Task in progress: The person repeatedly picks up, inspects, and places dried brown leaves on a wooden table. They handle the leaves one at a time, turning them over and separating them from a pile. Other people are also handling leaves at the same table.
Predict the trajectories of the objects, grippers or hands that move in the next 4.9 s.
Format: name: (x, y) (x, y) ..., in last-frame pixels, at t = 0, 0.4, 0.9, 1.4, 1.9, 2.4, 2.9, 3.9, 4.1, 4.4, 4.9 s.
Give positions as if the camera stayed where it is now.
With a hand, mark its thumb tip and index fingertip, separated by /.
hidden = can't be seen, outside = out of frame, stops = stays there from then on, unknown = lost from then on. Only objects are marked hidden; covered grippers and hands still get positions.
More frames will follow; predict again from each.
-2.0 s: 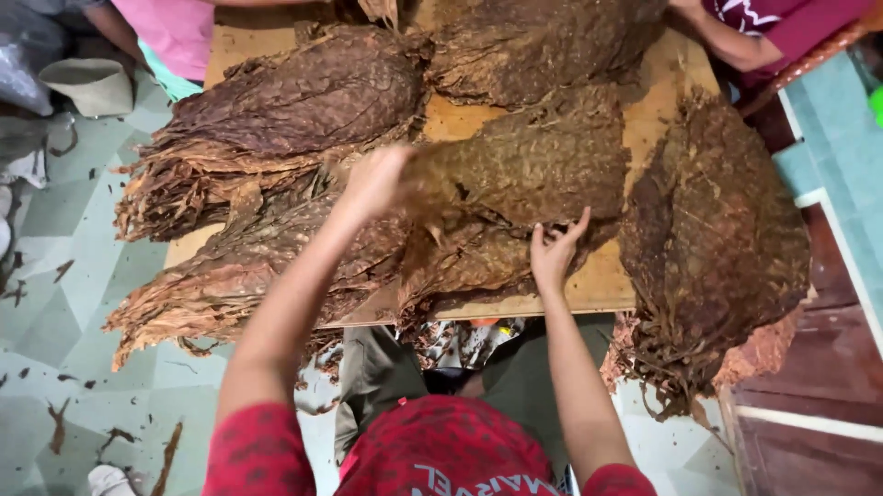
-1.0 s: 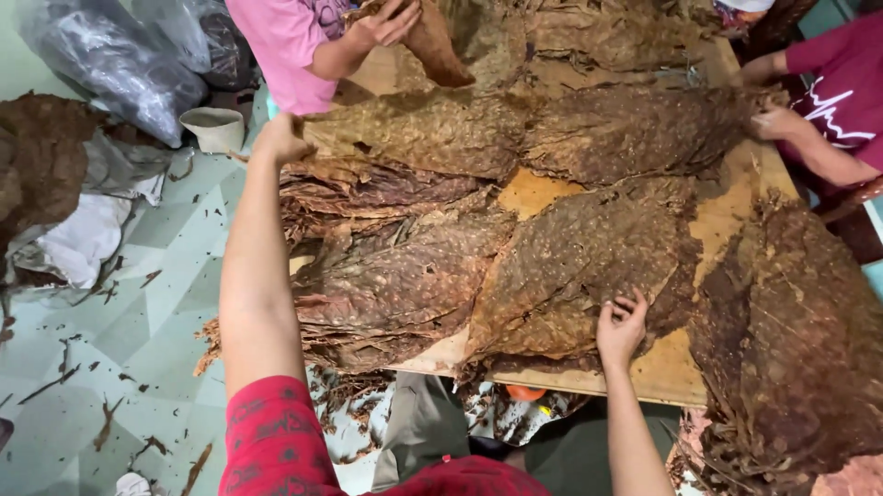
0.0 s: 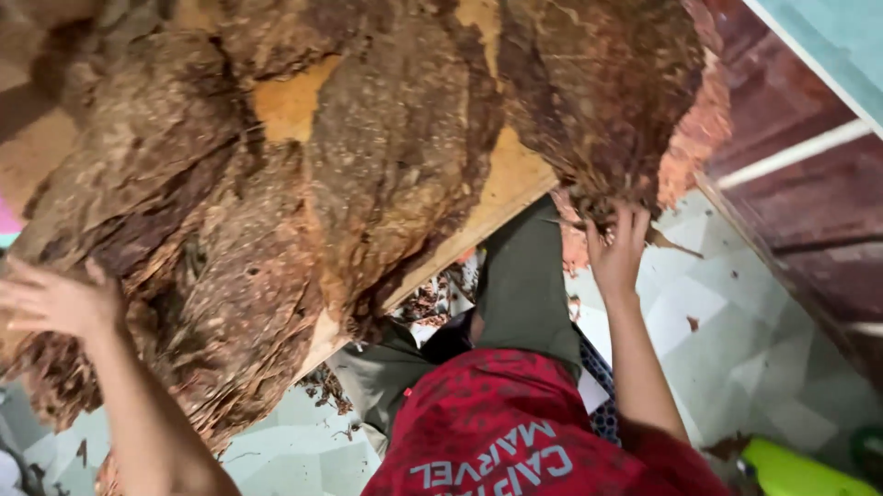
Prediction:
dark reddish-brown dried tobacco leaf: (614, 76) (611, 50) (562, 112) (492, 148) (385, 83) (387, 150) (387, 136) stops
tan dried tobacco leaf: hidden hidden hidden (629, 76) (629, 76) (629, 76) (625, 52) (538, 139) (510, 153) (387, 118) (31, 98)
left hand: (90, 261)/(8, 264) (358, 186)/(353, 169) (508, 234)/(500, 220) (416, 230)/(412, 208) (357, 237)/(326, 204) (361, 251)/(313, 203) (374, 279)/(357, 249) (469, 249)/(415, 198) (431, 267)/(404, 214) (305, 205)/(280, 162) outside
right hand: (591, 219)/(608, 201) (684, 166)/(685, 157) (533, 263)/(516, 273) (569, 23)/outside (462, 77)/(504, 10) (458, 150)/(477, 93) (594, 187)/(609, 169) (538, 250)/(521, 271) (580, 169)/(584, 166) (444, 21)/outside (185, 91)/(160, 24)

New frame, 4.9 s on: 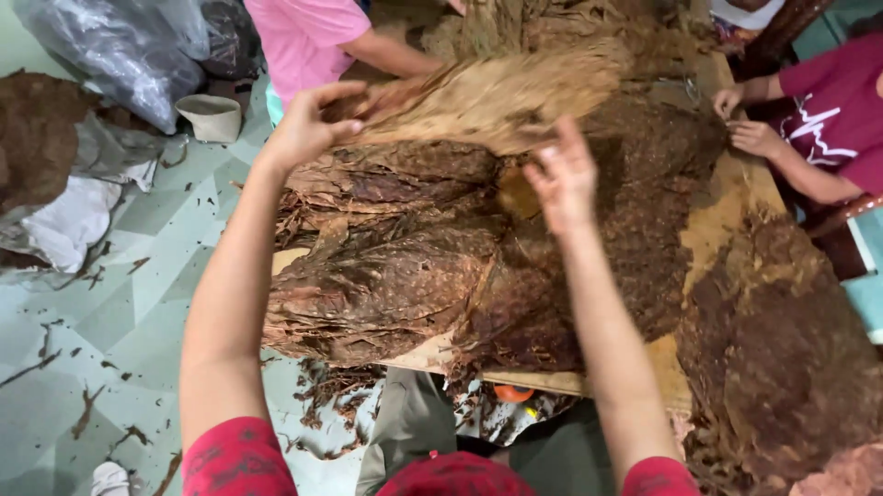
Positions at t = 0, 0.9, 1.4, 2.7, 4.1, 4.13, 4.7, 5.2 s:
tan dried tobacco leaf: (490, 99) (426, 144) (426, 159) (426, 159) hidden hidden hidden hidden
reddish-brown dried tobacco leaf: (793, 351) (793, 351) (809, 370) (649, 275) (416, 152) (420, 153) (412, 158) (412, 158)
dark veined dried tobacco leaf: hidden hidden hidden (827, 350) (827, 350) (827, 350) (827, 350) (858, 370)
left hand: (362, 130)/(366, 84) (349, 151)/(348, 131) (564, 294)/(579, 286) (579, 210)/(622, 205) (380, 162)/(362, 134) (381, 168)/(363, 139) (395, 165)/(358, 123) (541, 275)/(551, 255)
right hand: (542, 150)/(565, 114) (644, 407)/(654, 391) (756, 465)/(763, 442) (640, 455)/(640, 443) (591, 430)/(590, 413) (595, 432)/(594, 416) (726, 490)/(733, 486) (800, 475)/(805, 469)

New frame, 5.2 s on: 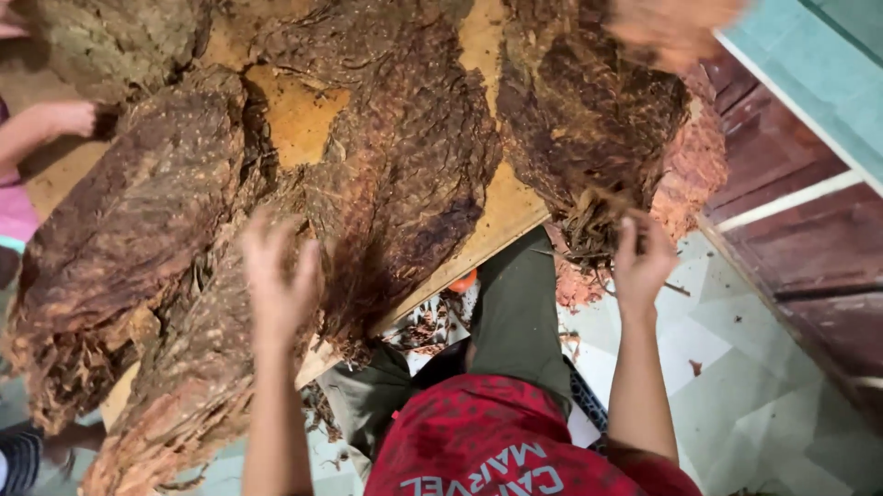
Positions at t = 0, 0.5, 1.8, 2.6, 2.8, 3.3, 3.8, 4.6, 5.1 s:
dark veined dried tobacco leaf: (600, 110) (562, 159) (394, 179) stops
olive dried tobacco leaf with holes: hidden hidden (595, 83) (600, 85) (593, 88) (523, 206) (518, 213) (326, 127) (99, 79)
left hand: (312, 239)/(302, 215) (483, 263)/(494, 256) (343, 309)/(325, 279) (364, 310)/(334, 278) (423, 310)/(420, 288) (492, 287)/(493, 270) (493, 331)/(452, 259) (203, 109)/(204, 93) (7, 159)/outside
right hand: (626, 219)/(627, 210) (466, 341)/(467, 331) (463, 217)/(470, 189) (594, 209)/(609, 197) (593, 197)/(608, 193) (474, 374)/(461, 368) (539, 278)/(518, 267) (532, 273)/(519, 267) (524, 275)/(515, 266)

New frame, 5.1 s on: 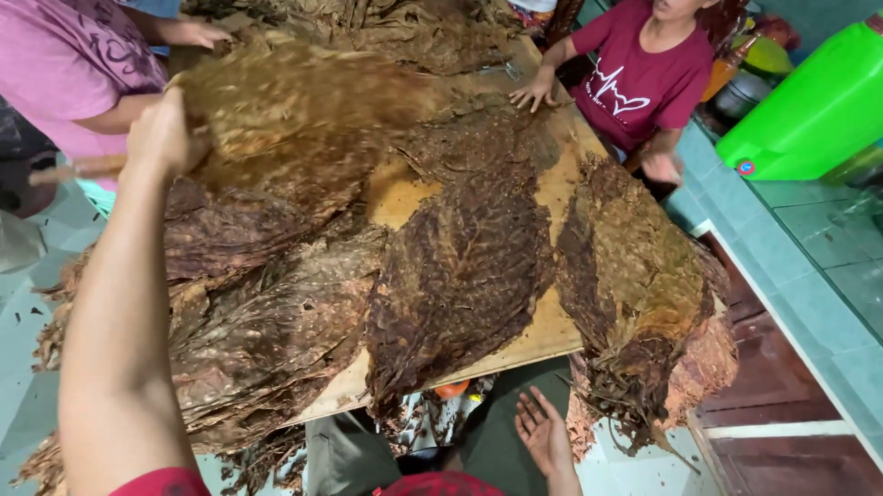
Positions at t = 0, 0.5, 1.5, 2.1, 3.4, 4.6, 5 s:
olive dried tobacco leaf with holes: (297, 110) (279, 170) (256, 190) stops
left hand: (202, 134)/(183, 75) (202, 179)/(196, 157) (234, 232)/(184, 208) (239, 235)/(189, 211) (424, 367)/(428, 342) (434, 423)/(437, 386) (445, 405)/(446, 378)
right hand: (541, 398)/(532, 387) (540, 401)/(533, 391) (475, 389)/(511, 351) (496, 381)/(493, 371) (598, 382)/(623, 371) (604, 369)/(615, 363) (644, 360)/(650, 354)

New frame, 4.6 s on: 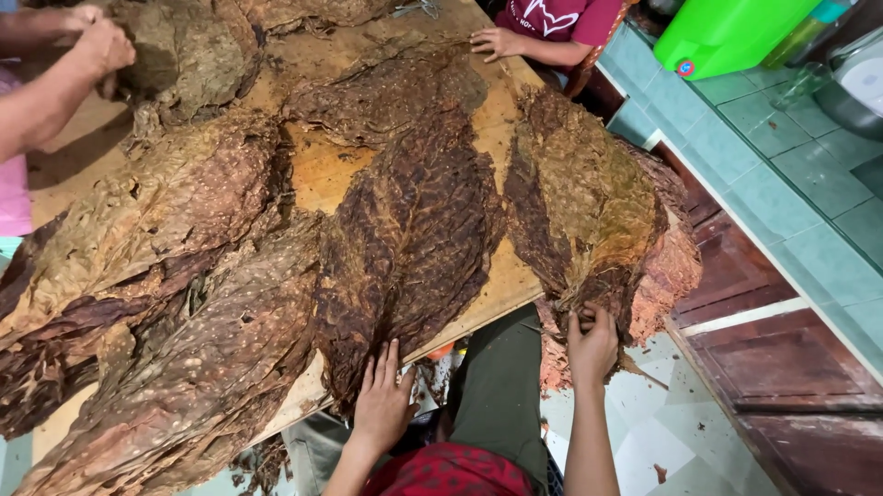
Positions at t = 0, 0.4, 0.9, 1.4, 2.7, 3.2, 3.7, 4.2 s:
golden-brown dried tobacco leaf: (590, 193) (591, 190) (595, 199) (596, 192) (360, 264) (213, 340) (204, 350) (204, 350)
torn tan dried tobacco leaf: hidden hidden hidden hidden (578, 203) (578, 203) (578, 203) (595, 202)
left hand: (419, 404)/(415, 368) (422, 388)/(418, 362) (538, 322)/(547, 316) (585, 282)/(581, 274) (232, 356)/(226, 324) (65, 440)/(13, 418) (197, 375)/(138, 360) (364, 334)/(373, 323)
right hand: (575, 314)/(585, 306) (611, 299)/(616, 291) (594, 314)/(606, 304) (581, 319)/(594, 312) (434, 250)/(446, 246) (306, 335)/(317, 309) (562, 313)/(590, 298) (625, 293)/(621, 295)

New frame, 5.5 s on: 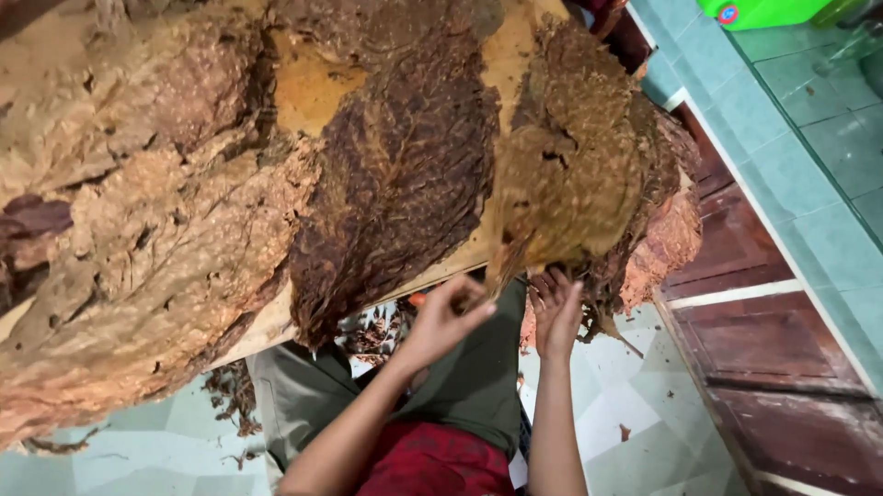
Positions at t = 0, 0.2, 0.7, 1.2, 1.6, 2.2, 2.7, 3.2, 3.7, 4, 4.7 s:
torn tan dried tobacco leaf: (573, 172) (536, 203) (246, 151) (136, 209) (160, 243) stops
bunch of dark dried tobacco leaves: hidden hidden (572, 172) (572, 172) (572, 172) (572, 172) (588, 152) (593, 171) (581, 178) (576, 174) (586, 189)
left hand: (500, 314)/(489, 296) (430, 343)/(421, 325) outside outside outside (447, 322)/(461, 316) (570, 267)/(568, 268) (537, 258)/(539, 292) (543, 298)/(527, 278) (543, 279)/(526, 270) (504, 370)/(465, 404)
right hand: (581, 283)/(553, 271) (605, 269)/(573, 255) (303, 80)/(343, 76) (210, 283)/(215, 270) (275, 328)/(265, 302) (576, 274)/(572, 279) (541, 294)/(569, 270) (561, 283)/(566, 241) (547, 297)/(517, 286) (550, 279)/(532, 292) (510, 375)/(505, 371)

